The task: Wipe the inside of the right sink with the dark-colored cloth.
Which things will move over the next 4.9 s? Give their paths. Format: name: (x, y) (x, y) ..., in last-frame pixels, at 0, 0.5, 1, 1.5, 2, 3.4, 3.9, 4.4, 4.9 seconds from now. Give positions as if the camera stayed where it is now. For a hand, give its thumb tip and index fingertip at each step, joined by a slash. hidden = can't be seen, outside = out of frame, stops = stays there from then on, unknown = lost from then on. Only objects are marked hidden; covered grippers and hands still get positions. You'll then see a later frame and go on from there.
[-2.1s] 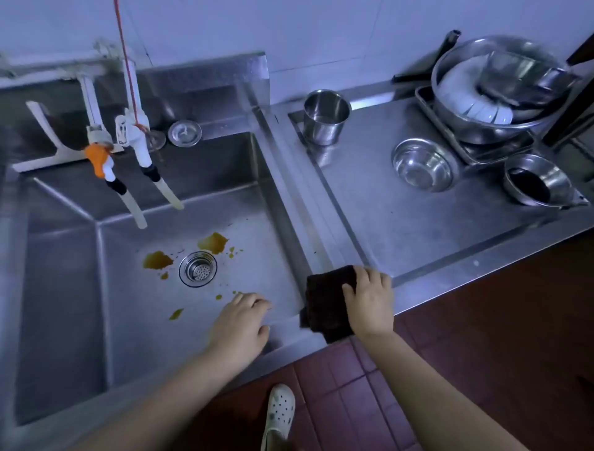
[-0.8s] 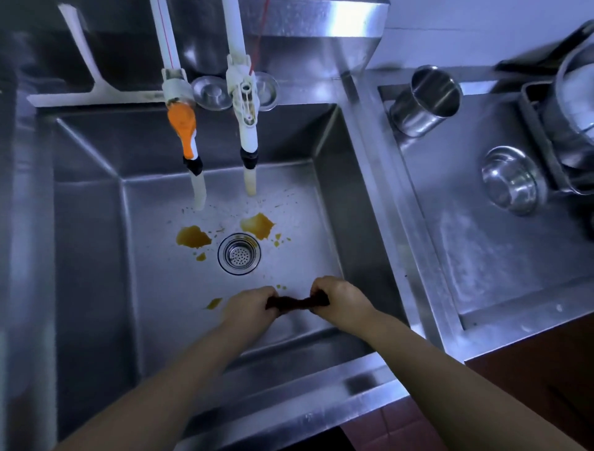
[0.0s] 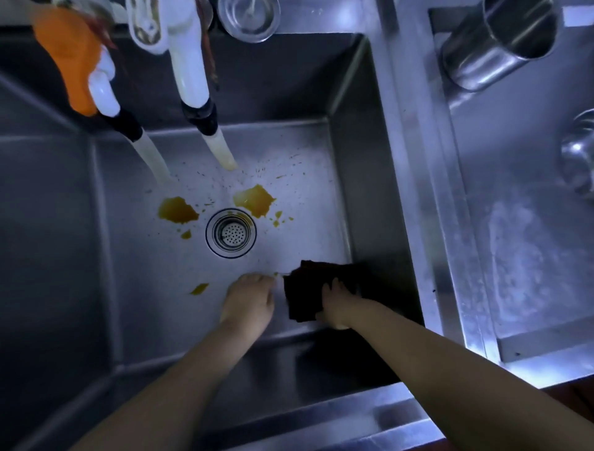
dark brown cloth: (320, 290) (318, 208) (305, 150) (310, 231) (291, 211) (272, 267) (255, 155) (223, 188) (218, 148)
left hand: (268, 290)/(273, 275) (232, 274)/(228, 240) (231, 288)/(227, 242) (219, 298)/(199, 248) (190, 297)/(160, 253) (188, 298)/(161, 255) stops
right hand: (319, 311)/(327, 283) (310, 207)/(315, 197) (293, 148)/(304, 123) (290, 245)/(294, 216) (269, 217)/(280, 190) (248, 280)/(260, 247) (235, 170)/(238, 138) (207, 208)/(199, 178) (206, 165)/(201, 137)

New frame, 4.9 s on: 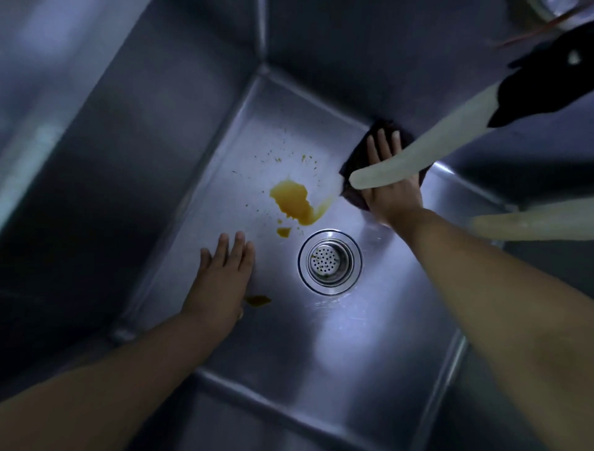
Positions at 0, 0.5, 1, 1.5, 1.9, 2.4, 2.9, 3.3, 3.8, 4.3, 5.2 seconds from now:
dark brown cloth: (384, 167) (310, 203) (364, 156) (268, 113) (372, 121) (354, 95) (253, 139) (280, 115) (243, 183) (223, 249) (198, 181)
left hand: (239, 301)/(247, 236) (237, 305)/(245, 236) (205, 279)/(209, 226) (211, 263)/(212, 225) (199, 266)/(192, 245) (198, 277)/(220, 224) (203, 275)/(208, 226) (207, 276)/(211, 226) (186, 285)/(193, 255) (91, 195)/(97, 181) (104, 188)/(99, 188)
right hand: (359, 176)/(373, 144) (283, 218)/(290, 180) (338, 144)/(386, 133) (239, 117)/(254, 79) (369, 135)/(357, 107) (350, 110)/(337, 73) (238, 137)/(231, 119) (252, 129)/(258, 86) (218, 206)/(219, 162) (202, 286)/(197, 237) (183, 184)/(206, 141)

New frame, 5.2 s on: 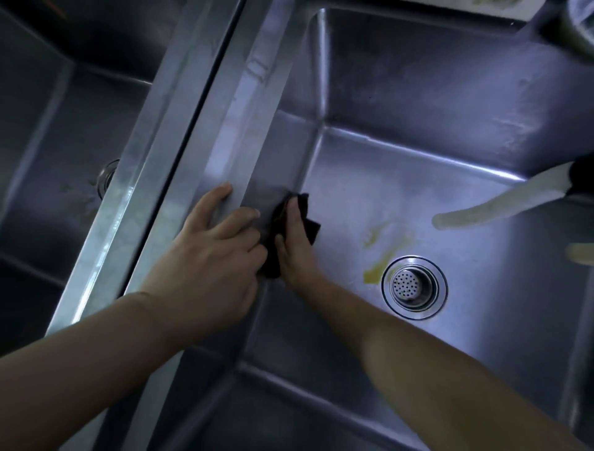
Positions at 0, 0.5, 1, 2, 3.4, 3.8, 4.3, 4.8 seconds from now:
dark brown cloth: (290, 234) (271, 327) (276, 310) (419, 204) (362, 283) (441, 345) (413, 384) (318, 359)
left hand: (249, 263)/(243, 263) (247, 266)/(243, 264) (245, 267)/(244, 263) (252, 261)/(240, 265) (296, 321)/(298, 295) (301, 336)/(304, 303) (300, 317)/(298, 293) (304, 323)/(305, 291)
right hand: (279, 239)/(291, 202) (258, 354)/(256, 312) (260, 336)/(260, 297) (384, 220)/(397, 184) (335, 313)/(337, 270) (416, 372)/(413, 326) (385, 409)/(386, 363) (314, 399)/(293, 370)

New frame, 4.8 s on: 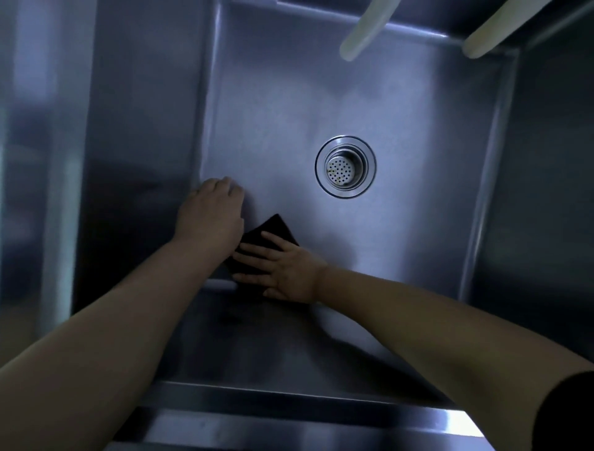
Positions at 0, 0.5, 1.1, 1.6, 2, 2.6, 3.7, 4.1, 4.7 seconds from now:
dark brown cloth: (265, 253) (444, 260) (355, 164) (349, 168) (350, 169) (353, 175) (346, 174) stops
left hand: (239, 215)/(234, 185) (263, 237)/(263, 195) (291, 228)/(301, 167) (292, 234)/(299, 163) (292, 233)/(300, 164) (308, 204)/(326, 180) (320, 181)/(333, 153) stops
right hand: (266, 287)/(242, 268) (414, 289)/(413, 240) (329, 191)/(331, 164) (320, 181)/(329, 166) (323, 182)/(336, 176) (338, 192)/(341, 170) (328, 185)/(334, 159) (326, 181)/(333, 174) (333, 190)/(329, 177)

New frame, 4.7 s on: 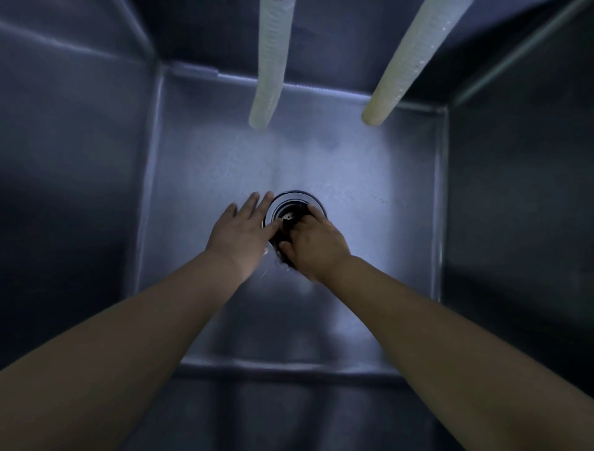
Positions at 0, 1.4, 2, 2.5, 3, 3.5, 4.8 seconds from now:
dark brown cloth: (297, 232) (260, 182) (349, 263) (225, 189) (347, 162) (384, 258) (196, 96)
left hand: (267, 241)/(282, 209) (224, 282)/(217, 211) (220, 281)/(211, 214) (189, 269)/(161, 213) (234, 280)/(237, 218) (250, 266)/(249, 209) (176, 245)/(154, 192)
right hand: (282, 246)/(280, 231) (235, 209)/(242, 175) (332, 285)/(332, 250) (205, 221)/(194, 180) (317, 176)/(327, 140) (351, 275)/(369, 239) (173, 121)/(168, 80)

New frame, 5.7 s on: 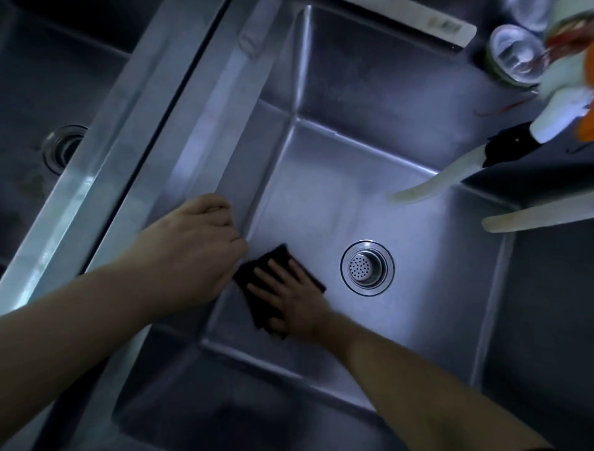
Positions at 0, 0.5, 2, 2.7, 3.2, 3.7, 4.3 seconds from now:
dark brown cloth: (277, 288) (315, 187) (267, 337) (438, 337) (332, 279) (347, 361) (456, 345)
left hand: (231, 257)/(225, 257) (215, 256)/(215, 262) (225, 280)/(197, 277) (234, 302)/(206, 293) (236, 307)/(204, 291) (235, 310)/(205, 298) (238, 310)/(212, 300)
right hand: (273, 323)/(256, 285) (287, 202)/(295, 169) (259, 368)/(243, 341) (400, 349)/(421, 311) (302, 298)/(315, 257) (342, 402)/(328, 363) (409, 354)/(439, 318)

